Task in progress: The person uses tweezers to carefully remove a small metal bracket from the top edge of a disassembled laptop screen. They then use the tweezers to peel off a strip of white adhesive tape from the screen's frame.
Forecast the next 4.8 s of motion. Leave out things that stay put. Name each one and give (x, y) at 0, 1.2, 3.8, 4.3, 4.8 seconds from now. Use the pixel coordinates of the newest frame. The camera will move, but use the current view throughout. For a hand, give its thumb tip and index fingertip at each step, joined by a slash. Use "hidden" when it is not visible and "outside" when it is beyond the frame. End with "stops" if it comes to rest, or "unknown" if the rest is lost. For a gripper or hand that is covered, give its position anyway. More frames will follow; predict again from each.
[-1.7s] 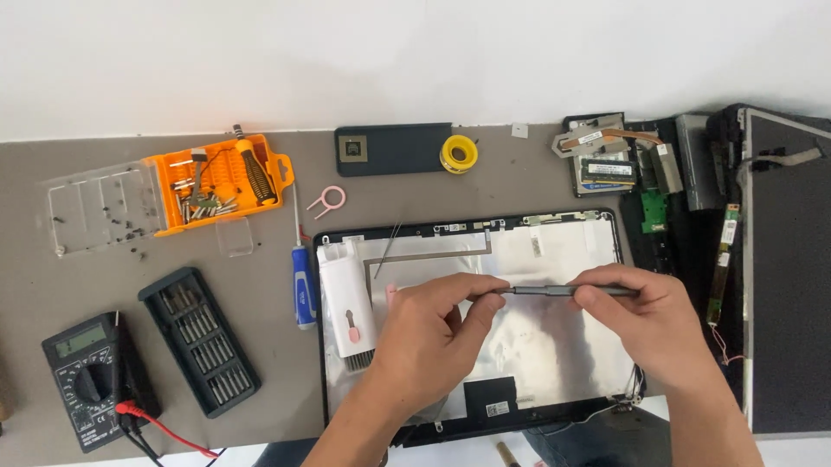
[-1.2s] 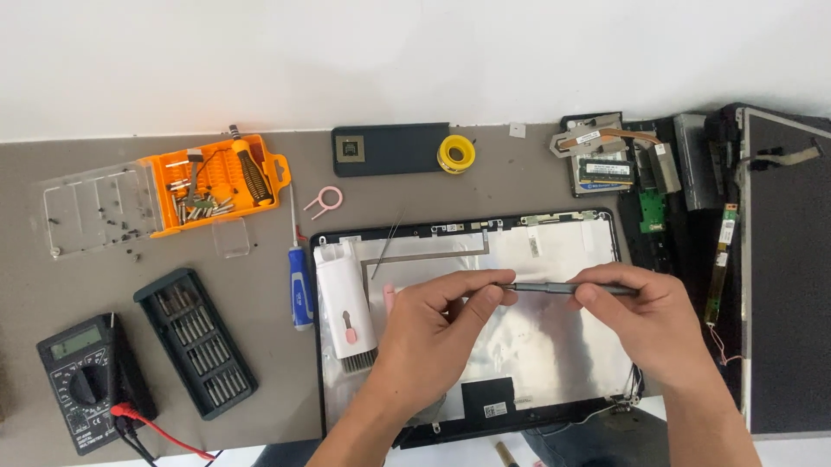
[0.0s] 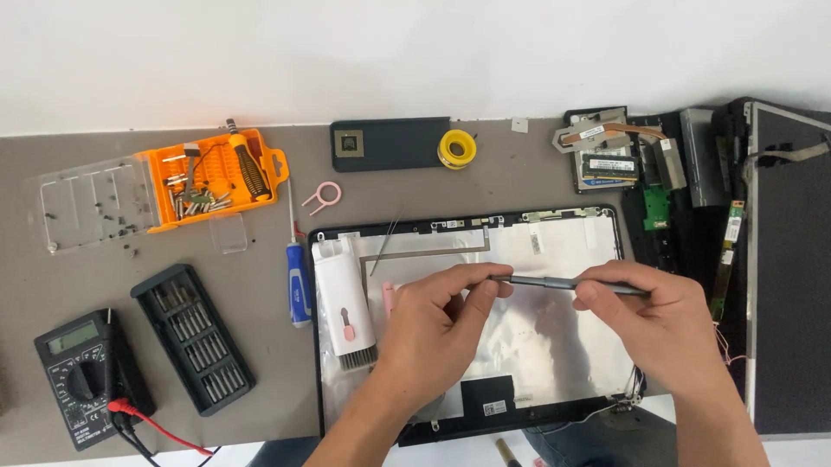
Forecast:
gray precision screwdriver: (567, 283) (502, 216) (442, 205) (445, 196) (454, 207)
left hand: (488, 285)/(511, 278) outside unknown
right hand: (581, 291)/(577, 289) (501, 212)/(527, 226) (436, 192)/(510, 206) (453, 207)/(434, 174) (462, 211)/(449, 187)

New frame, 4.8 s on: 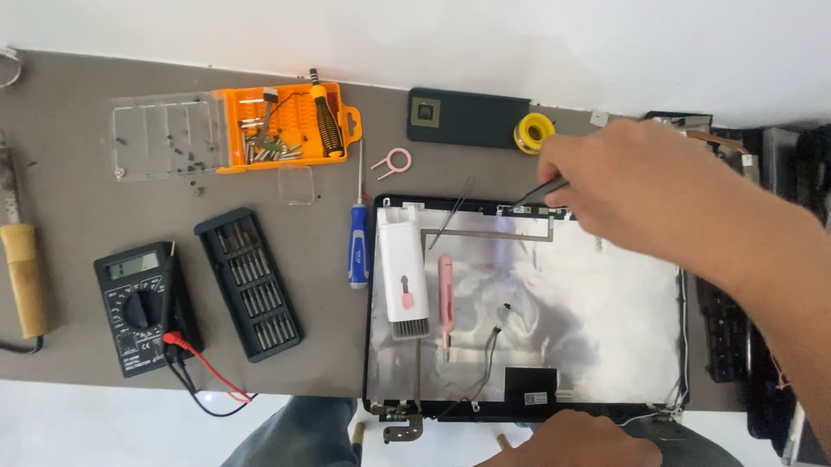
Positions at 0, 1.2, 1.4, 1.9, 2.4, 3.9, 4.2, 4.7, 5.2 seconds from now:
gray precision screwdriver: (551, 187) (771, 208) (615, 324) (572, 330) (620, 330) (651, 317) (658, 288) (673, 264) (678, 228)
thin metal tweezers: (448, 218) (448, 218) (448, 218) (448, 218) (448, 218) (448, 218) (448, 218) (464, 199) (553, 201)
tiny black screw: (508, 306) (508, 306) (508, 306) (509, 296) (553, 298) (588, 281) hidden hidden hidden
left hand: outside outside outside (612, 466)/outside (646, 442)/(612, 445) (580, 271)/(570, 302) (549, 227)/(550, 227) (459, 198)/(444, 201) (543, 211)/(539, 208)
right hand: (561, 191)/(546, 165) (687, 208)/(669, 214) (634, 311)/(622, 311) (588, 336)/(578, 331) (638, 333)/(625, 330) (679, 320)/(660, 317) (686, 296)/(665, 297) (707, 278)/(688, 275) (698, 227)/(681, 229)

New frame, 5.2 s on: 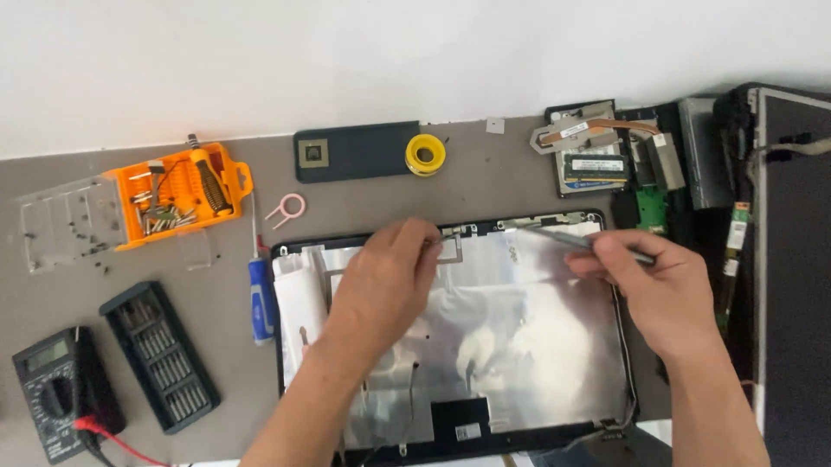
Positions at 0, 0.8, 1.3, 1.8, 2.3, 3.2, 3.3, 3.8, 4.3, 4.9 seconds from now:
gray precision screwdriver: (584, 244) (554, 237) (549, 237) (575, 224) (534, 210) (525, 213) (522, 213) (505, 212) (475, 229) (474, 227)
left hand: (432, 251)/(429, 249) (439, 243)/(440, 243) (436, 243)/(438, 242) (476, 330)/(479, 327) (527, 434)/(531, 431) (513, 436)/(521, 433) (516, 437)/(523, 435) (516, 454)/(523, 441) (516, 461)/(525, 446) (520, 452)/(523, 450)
right hand: (601, 242)/(589, 243) (566, 235)/(559, 232) (559, 234)/(554, 236) (586, 229)/(589, 218) (538, 209)/(559, 211) (515, 223)/(537, 214) (508, 225)/(535, 215) (499, 227)/(537, 216) (477, 226)/(544, 218) (481, 223)/(540, 215)

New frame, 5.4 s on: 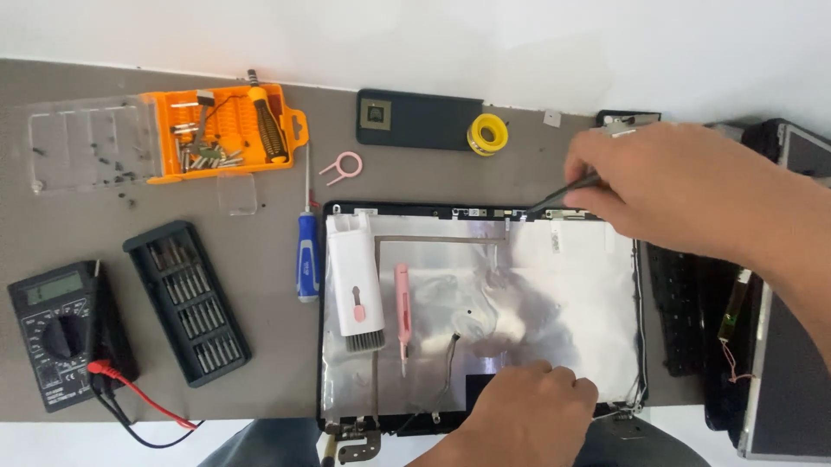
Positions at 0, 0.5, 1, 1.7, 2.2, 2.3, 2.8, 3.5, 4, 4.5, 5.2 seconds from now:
gray precision screwdriver: (575, 185) (544, 199) (561, 192) (557, 199) (568, 194) (572, 191) (679, 242) (541, 314) (555, 307) (561, 297) (560, 300)
thin metal tweezers: hidden hidden hidden (492, 215) (493, 216) (492, 211) (479, 240) (459, 283) (471, 294) (473, 289) (478, 293)
left hand: (555, 422)/(557, 419) (554, 411)/(557, 397) (481, 233)/(480, 230) (482, 226)/(480, 228) (481, 224)/(479, 226) (478, 219)/(475, 221) (473, 222)/(472, 226) (437, 280)/(434, 298) (450, 291)/(449, 305) (451, 283)/(450, 301) (460, 292)/(456, 304)
right hand: (569, 210)/(586, 179) (559, 188)/(607, 191) (570, 198)/(588, 191) (563, 196)/(610, 203) (567, 201)/(596, 193) (568, 199)/(606, 194) (624, 247)/(619, 247) (553, 320)/(549, 318) (568, 310)/(559, 306) (573, 298)/(563, 302) (572, 301)/(562, 305)

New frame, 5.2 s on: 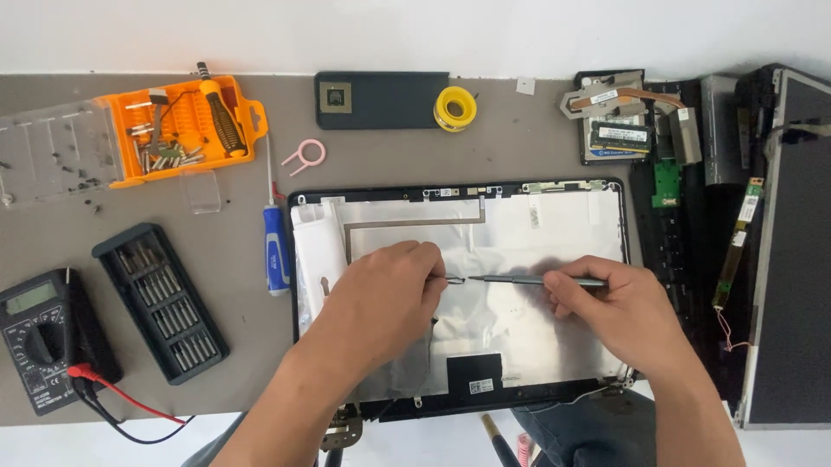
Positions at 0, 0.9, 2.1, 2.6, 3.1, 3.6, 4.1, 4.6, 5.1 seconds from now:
thin metal tweezers: (448, 279) (455, 279) (455, 266) (459, 259) (460, 265) (460, 262) (459, 266) stops
left hand: (429, 279)/(427, 291) (432, 273)/(432, 286) (435, 265)/(429, 269) (441, 263)/(441, 268) stops
right hand: (549, 280)/(541, 285) (548, 278)/(541, 287) (559, 269)/(553, 290) stops

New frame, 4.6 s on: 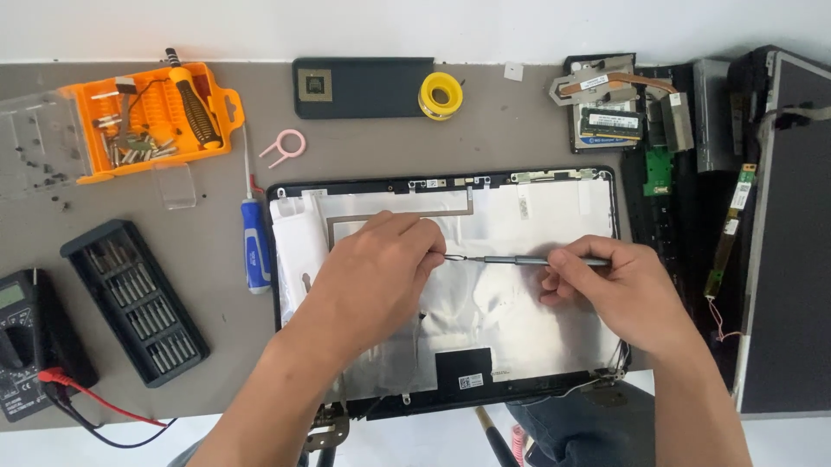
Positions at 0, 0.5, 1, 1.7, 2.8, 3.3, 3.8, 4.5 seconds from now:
gray precision screwdriver: (540, 261) (539, 262) (536, 265) (534, 270) (572, 163) (548, 154) (543, 158) (528, 136)
left hand: (421, 254)/(426, 264) (427, 256)/(427, 264) (400, 266)/(430, 270) (407, 275)/(432, 277) (387, 277)/(405, 265) (386, 284)/(407, 269) stops
right hand: (552, 258)/(545, 274) (551, 261)/(543, 272) (548, 265)/(541, 269) (544, 275)/(542, 272) (582, 176)/(574, 169) (553, 162)/(563, 157) (547, 166)/(556, 160) (506, 157)/(568, 145)

